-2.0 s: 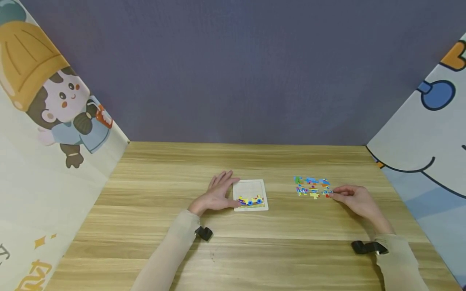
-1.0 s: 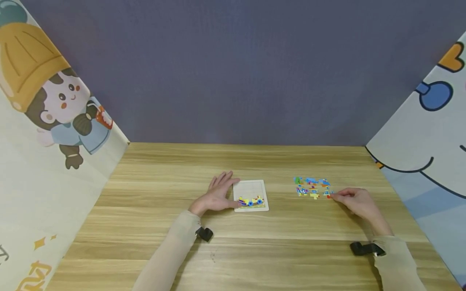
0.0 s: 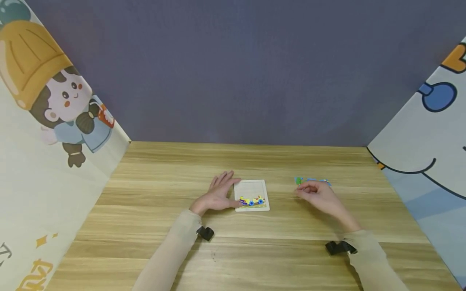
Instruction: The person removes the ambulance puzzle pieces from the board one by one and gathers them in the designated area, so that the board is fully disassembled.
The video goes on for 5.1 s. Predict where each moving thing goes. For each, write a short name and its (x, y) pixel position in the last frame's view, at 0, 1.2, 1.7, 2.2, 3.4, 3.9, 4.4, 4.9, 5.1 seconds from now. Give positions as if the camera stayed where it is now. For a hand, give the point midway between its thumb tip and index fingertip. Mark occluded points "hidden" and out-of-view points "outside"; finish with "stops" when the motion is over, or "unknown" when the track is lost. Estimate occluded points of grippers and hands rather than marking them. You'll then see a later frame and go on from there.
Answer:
right hand: (299, 193) (249, 203) (248, 206) stops

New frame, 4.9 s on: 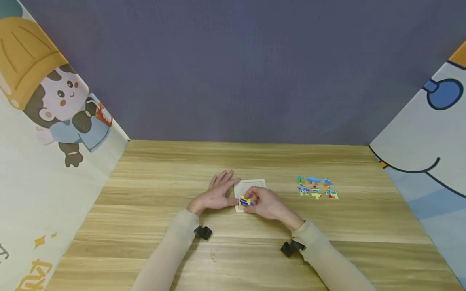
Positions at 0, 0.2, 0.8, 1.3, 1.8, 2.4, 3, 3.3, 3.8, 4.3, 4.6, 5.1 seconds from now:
yellow puzzle piece with dark blue stripe: (244, 202) (244, 202) (245, 202) (247, 202) (247, 202) (244, 202) (251, 200) (257, 199) (273, 195) (288, 196) (302, 196) (307, 204)
right hand: (247, 207) (246, 207) (246, 207) (248, 208) (247, 207) (244, 208) (253, 206) (259, 204) (276, 200) (292, 200) (305, 200) (312, 208)

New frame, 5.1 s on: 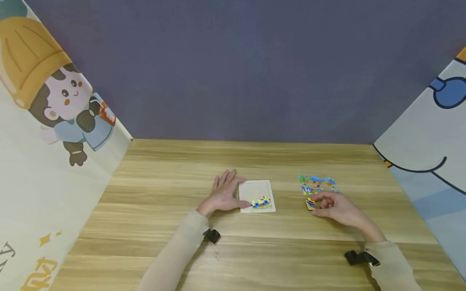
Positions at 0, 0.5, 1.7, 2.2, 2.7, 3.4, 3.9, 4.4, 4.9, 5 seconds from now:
right hand: (315, 208) (316, 207) (306, 201) (280, 203) (261, 206) (260, 208) stops

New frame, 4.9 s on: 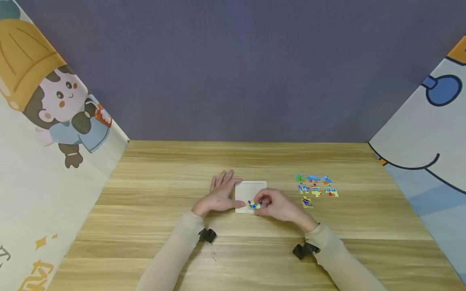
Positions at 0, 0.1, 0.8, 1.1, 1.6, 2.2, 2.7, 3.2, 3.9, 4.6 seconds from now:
yellow puzzle edge piece with blue wheel: (254, 205) (254, 205) (260, 207) (261, 207) (272, 204) (271, 203) (270, 202) (271, 201) (285, 193) (320, 199)
left hand: (245, 192) (245, 192) (245, 192) (248, 191) (260, 190) (261, 192) stops
right hand: (257, 209) (257, 209) (262, 210) (267, 211) (278, 208) (276, 206) (275, 205) (276, 204) (292, 197) (325, 202)

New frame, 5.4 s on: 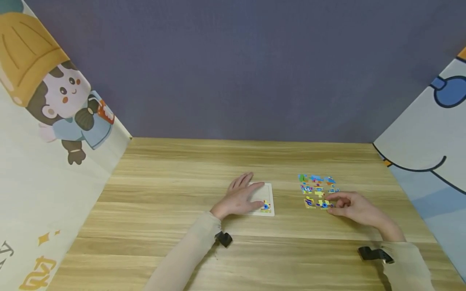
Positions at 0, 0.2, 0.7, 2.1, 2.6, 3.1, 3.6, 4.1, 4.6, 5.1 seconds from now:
right hand: (329, 207) (330, 207) (330, 206) (306, 203) (292, 206) (278, 206) (267, 208) stops

